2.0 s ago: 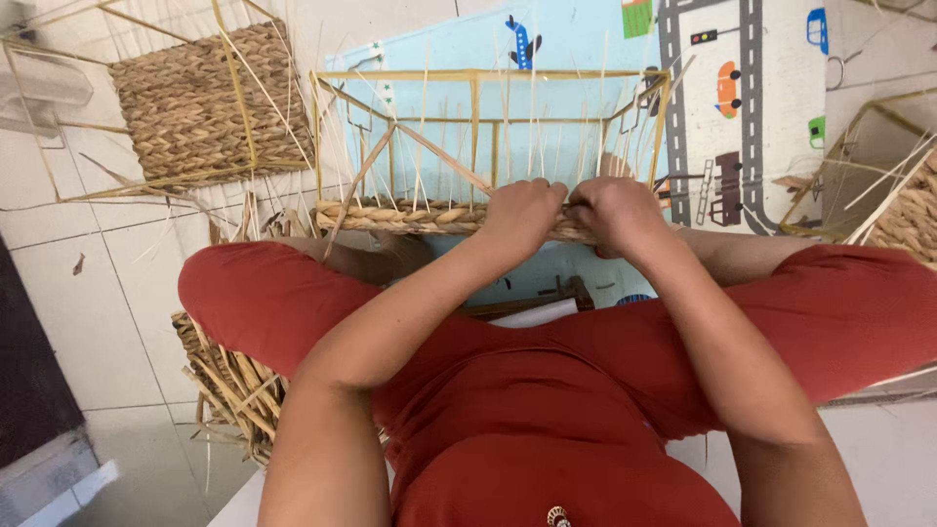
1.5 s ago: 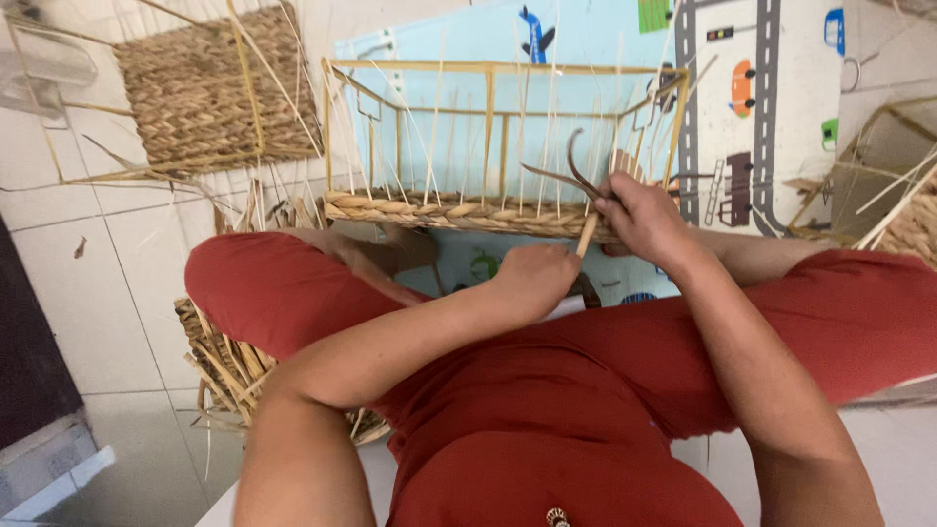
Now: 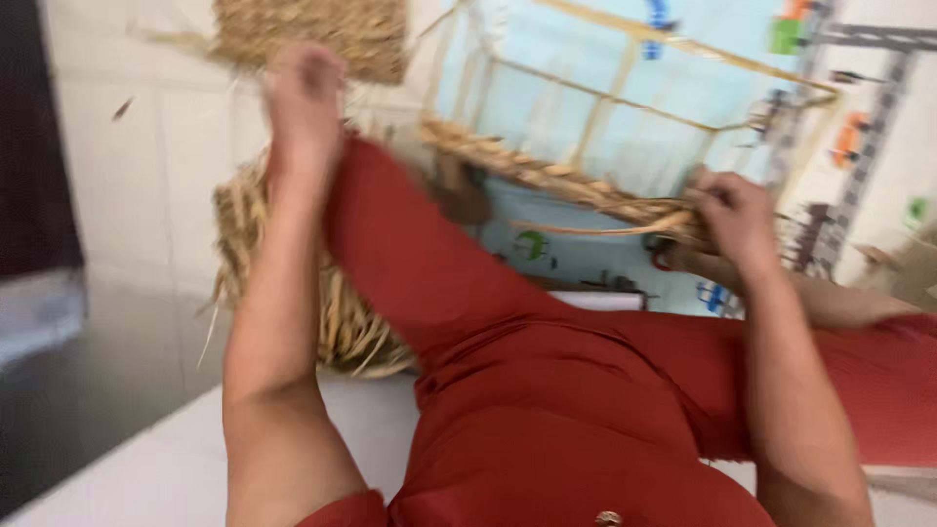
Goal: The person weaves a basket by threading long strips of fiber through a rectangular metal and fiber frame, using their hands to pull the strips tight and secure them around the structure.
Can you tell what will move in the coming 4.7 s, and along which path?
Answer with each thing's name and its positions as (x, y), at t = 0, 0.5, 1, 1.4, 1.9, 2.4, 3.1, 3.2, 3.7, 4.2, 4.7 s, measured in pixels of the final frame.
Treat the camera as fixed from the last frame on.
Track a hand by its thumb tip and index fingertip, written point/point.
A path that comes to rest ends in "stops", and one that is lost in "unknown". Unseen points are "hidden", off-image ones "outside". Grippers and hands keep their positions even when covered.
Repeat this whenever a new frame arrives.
rectangular metal-frame basket, partly woven: (608, 132) (614, 121) (617, 119) (633, 125) (623, 126) stops
thin tan fiber strip: (593, 230) (593, 230) (593, 230) (593, 230) hidden hidden hidden (670, 199) (618, 144) (546, 119) (448, 122)
long tan fiber strip: hidden (245, 222) (185, 142) (483, 192) (531, 181) (543, 187) (551, 177) (561, 183) (629, 219) stops
left hand: (322, 65)/(339, 74) (271, 242)/(266, 248) (246, 190)/(245, 192) (479, 155)/(492, 155) (677, 192)/(696, 178) (677, 205)/(673, 200) (653, 199)/(660, 186) (653, 180)/(656, 173) (594, 117)/(594, 85) (662, 174)/(658, 189) (612, 187)/(619, 183)
right hand: (694, 193)/(697, 190) (742, 159)/(744, 141) (756, 151)/(751, 138) (729, 136)/(720, 139) (737, 187)/(740, 172) (687, 224)/(688, 215) (688, 182)/(687, 187) (690, 182)/(690, 188) (666, 201)/(665, 197) (672, 207)/(673, 202) (660, 192)/(657, 184)

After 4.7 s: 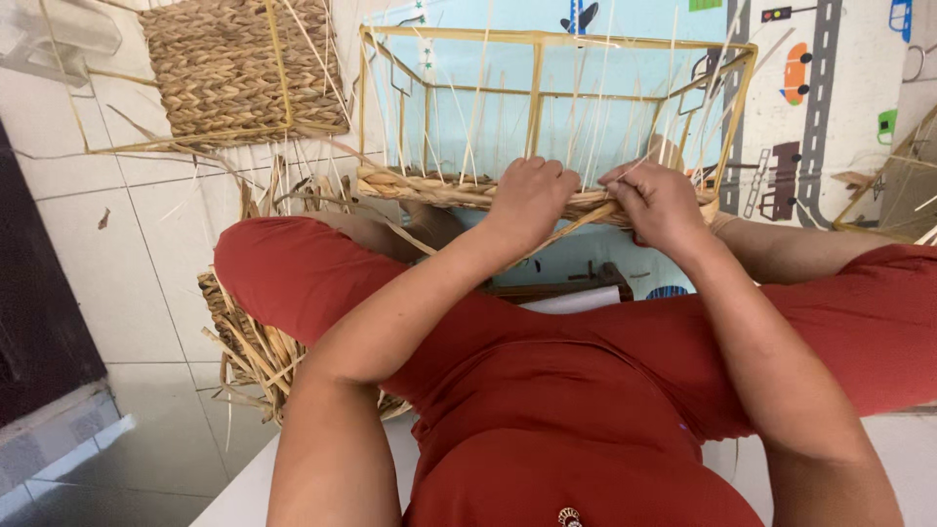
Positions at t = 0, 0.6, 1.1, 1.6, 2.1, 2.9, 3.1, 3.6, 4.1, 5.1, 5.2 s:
rectangular metal-frame basket, partly woven: (548, 132) (543, 130) (541, 132) (542, 129) (546, 134) (545, 134) (550, 137) (556, 139) (556, 141) (565, 134) (570, 133)
thin tan fiber strip: (384, 171) (375, 168) (366, 170) (406, 190) (435, 209) (419, 212) (426, 194) (421, 195) (439, 179) stops
long tan fiber strip: (556, 234) (506, 230) (498, 213) (503, 169) (481, 190) (434, 195) (440, 204) (464, 201) (446, 128) (468, 213) (468, 213)
left hand: (559, 190)/(564, 185) (579, 205)/(588, 189) (559, 185)/(565, 185) (571, 188)/(569, 191) (570, 212)/(602, 185) (561, 198)/(565, 183) (563, 198)/(567, 184) (507, 177)/(515, 161) (583, 170)/(581, 165) (356, 188)/(357, 185) (248, 193)/(247, 190)
right hand: (604, 186)/(599, 179) (612, 175)/(607, 173) (585, 195)/(584, 185) (598, 195)/(608, 192) (580, 191)/(585, 184) (589, 178)/(585, 171) (591, 177)/(586, 173) (574, 199)/(580, 192) (587, 195)/(592, 189) (598, 178)/(596, 174) (605, 174)/(603, 169)

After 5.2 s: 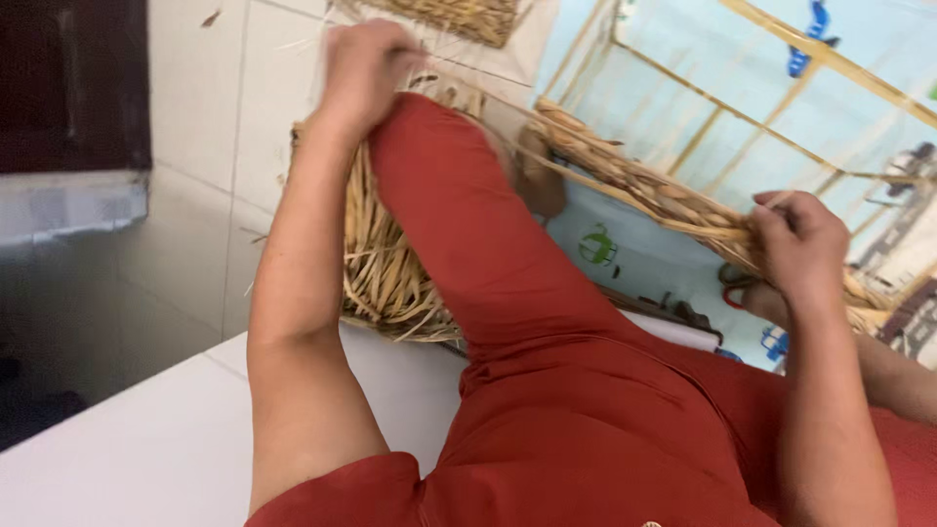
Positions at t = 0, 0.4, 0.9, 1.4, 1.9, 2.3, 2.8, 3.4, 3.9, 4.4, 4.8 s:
rectangular metal-frame basket, partly woven: (747, 154) (712, 137) (720, 143) (734, 143) (756, 149) (785, 155) (785, 155) (763, 151) (761, 148) (761, 150) (771, 148)
long tan fiber strip: (600, 187) (600, 187) (600, 187) (600, 187) (600, 187) (600, 187) (600, 187) (600, 187) (600, 187) (582, 154) (629, 129)
long tan fiber strip: hidden hidden (309, 133) (327, 141) (349, 124) (868, 177) (741, 113) (679, 127) (687, 131) (686, 123) (676, 130)
left hand: (411, 66)/(411, 61) (340, 184)/(327, 184) (317, 182)/(305, 171) (350, 197)/(346, 182) (339, 125)/(332, 128) (639, 175)/(667, 170) (737, 198)/(753, 170) (720, 192)/(714, 198) (713, 207)/(725, 203) (700, 184)/(707, 183) (715, 188)/(716, 182)
right hand: (759, 210)/(758, 205) (805, 212)/(812, 205) (830, 220)/(833, 215) (814, 216)/(811, 214) (799, 212)/(798, 205) (730, 209)/(719, 192) (764, 189)/(764, 183) (748, 217)/(755, 213) (754, 199)/(756, 200) (757, 198)/(758, 203) (720, 202)/(726, 199)

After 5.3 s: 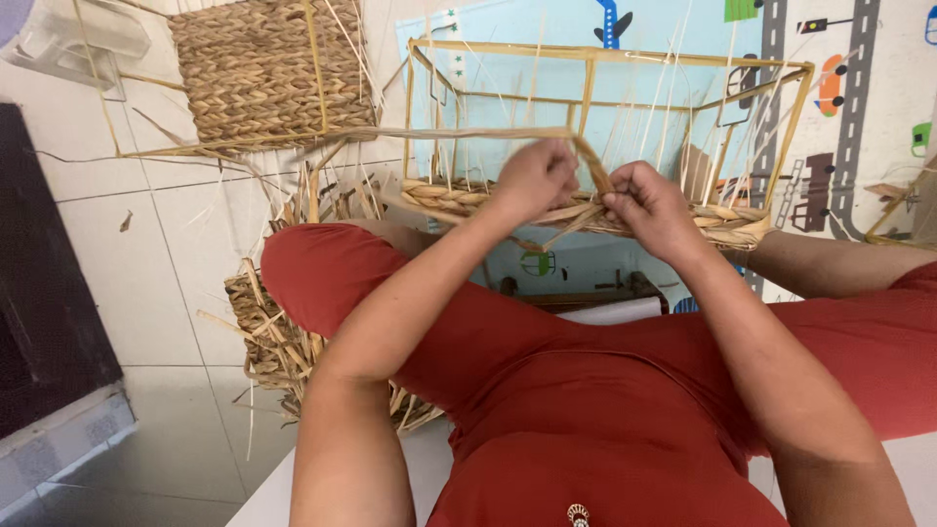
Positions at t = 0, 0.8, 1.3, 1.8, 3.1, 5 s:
rectangular metal-frame basket, partly woven: (597, 149) (597, 152) (596, 155) (598, 156) (602, 156) (653, 148)
long tan fiber strip: (468, 133) (432, 187) (427, 191) (432, 191) (465, 91) (437, 232)
long tan fiber strip: (534, 244) (534, 244) (480, 238) (502, 220) (486, 128) (530, 315)
left hand: (579, 161)/(578, 160) (556, 199)/(558, 184) (564, 223)/(567, 202) (573, 220)/(577, 209) (556, 205)/(554, 202) (554, 254)/(538, 233)
right hand: (608, 200)/(610, 192) (591, 197)/(587, 195) (598, 189)/(595, 187) (599, 187)/(595, 187) (583, 189)/(589, 186) (636, 170)/(648, 160)

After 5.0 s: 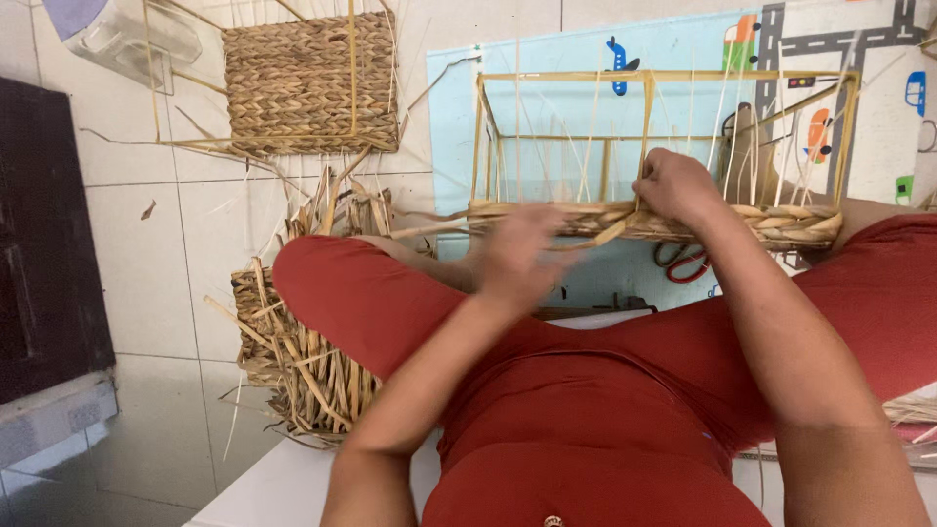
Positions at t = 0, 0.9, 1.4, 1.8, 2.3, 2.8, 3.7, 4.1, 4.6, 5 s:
long tan fiber strip: (454, 217) (449, 211) (461, 199) (470, 190) (456, 186) (488, 168) (446, 164) (448, 181) (478, 167) (503, 155)
long tan fiber strip: (564, 252) (548, 178) (505, 177) (484, 217) (470, 222) (516, 164) (478, 197) (468, 196) (523, 199) (461, 228)
left hand: (562, 247)/(550, 225) (598, 200)/(591, 203) (598, 201)/(613, 199) (573, 227)/(567, 207) (554, 196)/(558, 188) (570, 205)/(567, 210) (555, 210)/(557, 188) (553, 222)/(557, 209) (507, 194)/(495, 180) (554, 197)/(562, 182)
right hand: (638, 184)/(650, 177) (624, 192)/(628, 188) (605, 197)/(614, 198) (609, 199)/(606, 199) (605, 189)/(612, 181) (602, 205)/(608, 205) (585, 211)/(581, 202) (587, 196)/(589, 201) (569, 206)/(572, 198) (584, 200)/(591, 196)

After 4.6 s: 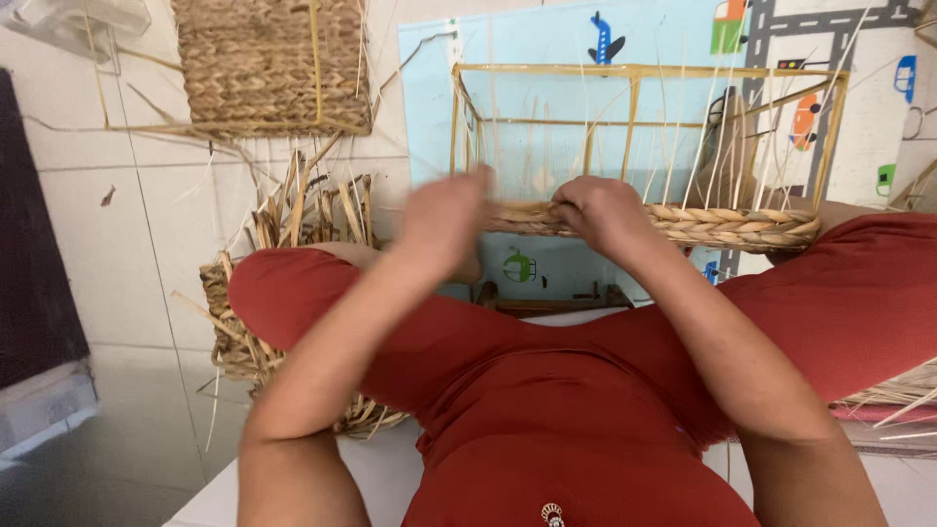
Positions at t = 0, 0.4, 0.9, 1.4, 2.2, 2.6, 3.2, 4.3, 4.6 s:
long tan fiber strip: (458, 171) (483, 158) (461, 141) (441, 193) (447, 190) (471, 174) (431, 180) (445, 189) (471, 117)
long tan fiber strip: (505, 208) (441, 237) (432, 277) (424, 283) (479, 197) (529, 236) (520, 243) (437, 223) (417, 219)
left hand: (488, 203)/(475, 187) (538, 203)/(546, 187) (535, 200)/(551, 217) (522, 226)/(524, 215) (518, 225)/(519, 216) (536, 207)/(533, 201) (523, 210)/(520, 195) (515, 201)/(518, 189) (525, 175)/(526, 158)
right hand: (554, 212)/(557, 203) (570, 206)/(577, 201) (562, 203)/(567, 199) (566, 200)/(560, 196) (545, 213)/(549, 206) (559, 215)/(563, 209) (548, 214)/(544, 216) (537, 197)/(542, 193) (544, 208)/(548, 203)

